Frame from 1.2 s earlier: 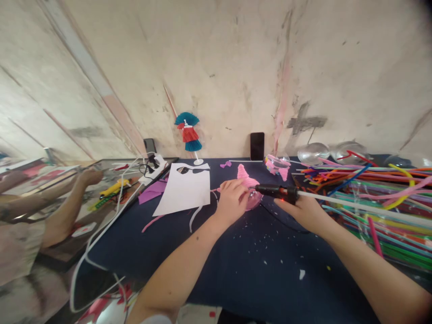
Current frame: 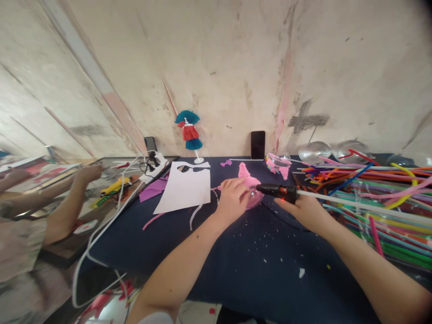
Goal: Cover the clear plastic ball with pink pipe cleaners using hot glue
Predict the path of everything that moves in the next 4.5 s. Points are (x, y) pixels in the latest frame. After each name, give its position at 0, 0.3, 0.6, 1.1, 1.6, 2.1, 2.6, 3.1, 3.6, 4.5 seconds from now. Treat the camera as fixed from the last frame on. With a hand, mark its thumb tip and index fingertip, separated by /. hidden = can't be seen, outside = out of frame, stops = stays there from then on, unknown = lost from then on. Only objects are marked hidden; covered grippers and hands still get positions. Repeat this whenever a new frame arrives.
black hot glue gun: (282, 192) (284, 192) (284, 191) (285, 192) (287, 182) (275, 190) (271, 198) stops
right hand: (276, 198)/(282, 203) (279, 198)/(282, 200) (279, 197)/(280, 199) (279, 199)/(281, 200) (287, 189)/(287, 186) (281, 199)/(281, 194) (266, 189)/(265, 182) (255, 189)/(256, 184) (254, 188)/(258, 182) (257, 184)/(260, 180)

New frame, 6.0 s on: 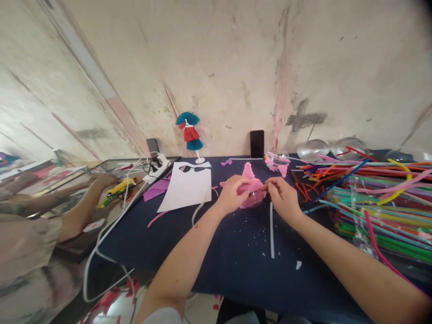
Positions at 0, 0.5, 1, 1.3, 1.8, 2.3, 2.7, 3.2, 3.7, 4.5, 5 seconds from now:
left hand: (249, 191)/(253, 185) (251, 189)/(255, 184) (240, 198)/(257, 185) (248, 192)/(257, 184) (250, 189)/(256, 183) (250, 188)/(256, 183) (250, 189)/(255, 182) (248, 190)/(255, 182) (247, 191)/(254, 183) (248, 192)/(255, 184) (254, 192)/(254, 186)
right hand: (268, 184)/(265, 184) (266, 188)/(262, 187) (269, 181)/(266, 182) (269, 182)/(266, 182) (272, 181)/(269, 183) (269, 184)/(265, 186) (268, 185)/(263, 187) (269, 184)/(266, 186) (266, 189)/(262, 189) (267, 188)/(263, 189) (265, 193)/(260, 194)

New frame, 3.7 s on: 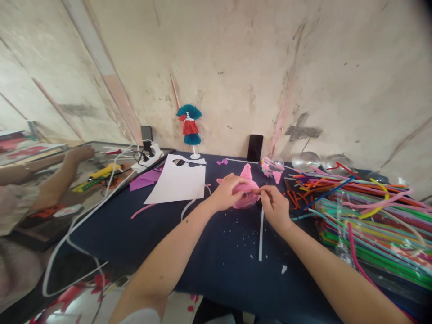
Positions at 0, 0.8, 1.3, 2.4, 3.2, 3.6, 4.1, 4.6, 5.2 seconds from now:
right hand: (262, 192)/(258, 192) (262, 192)/(259, 192) (261, 196)/(255, 197) (260, 209)/(254, 207) (266, 202)/(260, 199) (268, 200)/(262, 197) (265, 201)/(259, 198) (264, 203)/(257, 198) (262, 202)/(256, 198)

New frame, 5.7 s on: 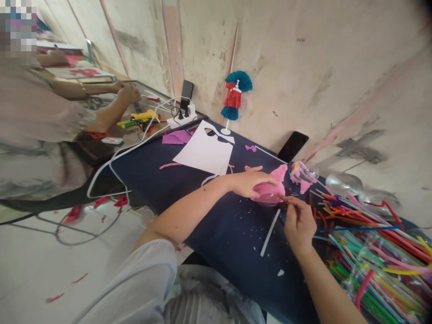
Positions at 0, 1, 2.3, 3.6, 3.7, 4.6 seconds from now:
left hand: (259, 195)/(280, 189) (280, 201)/(282, 200) (274, 195)/(276, 199) (256, 193)/(252, 190) (257, 191)/(252, 190) (261, 170)/(279, 177)
right hand: (291, 205)/(287, 201) (290, 211)/(287, 205) (286, 213)/(283, 205) (282, 201)/(280, 196) (285, 201)/(283, 197) (305, 215)/(307, 204)

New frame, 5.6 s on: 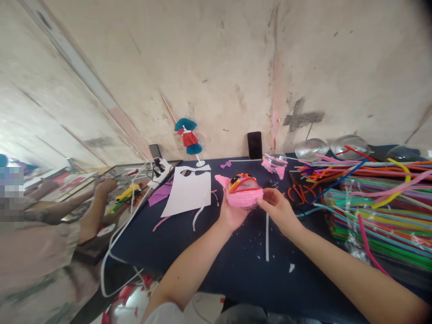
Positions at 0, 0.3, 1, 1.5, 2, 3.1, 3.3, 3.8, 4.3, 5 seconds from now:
clear plastic ball with pink pipe cleaner wrap and ears: (244, 193) (243, 194) (241, 195) (249, 192) (248, 193) (260, 183) (261, 183) (262, 182) (267, 184) (256, 189)
left hand: (227, 185)/(247, 183) (227, 185)/(246, 182) (224, 185)/(239, 182) (220, 187)/(238, 186) (246, 210)/(241, 183) (231, 194)/(232, 199) (233, 195)/(235, 197) (238, 195)/(240, 199) (228, 190)/(235, 200) (247, 207)/(237, 180)
right hand: (256, 200)/(261, 194) (256, 200)/(261, 193) (261, 195)/(257, 202) (260, 196)/(256, 194) (255, 208)/(259, 186) (267, 192)/(263, 187) (269, 190)/(262, 186) (274, 187)/(263, 184) (281, 188)/(262, 190) (270, 189)/(256, 192)

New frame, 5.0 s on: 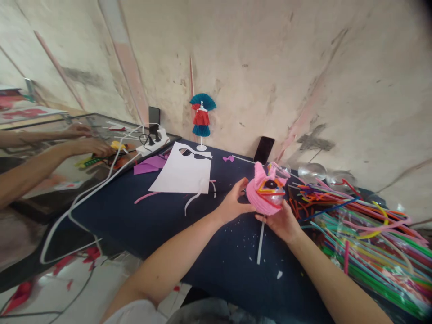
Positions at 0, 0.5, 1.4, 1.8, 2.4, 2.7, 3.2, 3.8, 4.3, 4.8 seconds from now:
clear plastic ball with pink pipe cleaner wrap and ears: (266, 193) (257, 191) (258, 197) (255, 196) (259, 197) (259, 198) (272, 190) (265, 193) (241, 209) (237, 205)
left hand: (256, 209)/(248, 179) (247, 189)/(255, 183) (254, 196)/(250, 192) (247, 188)/(252, 190) (250, 191)/(253, 190) (249, 192)/(249, 194) (239, 185)/(241, 191) (247, 191)/(245, 183) (241, 229)/(242, 207) (232, 220)/(235, 201)
right hand: (281, 198)/(263, 196) (283, 198)/(260, 205) (262, 209)/(271, 194) (265, 210)/(271, 194) (257, 213)/(272, 188) (256, 213)/(270, 188) (282, 199)/(275, 190) (271, 208)/(272, 189) (248, 223)/(250, 195) (271, 212)/(273, 217)

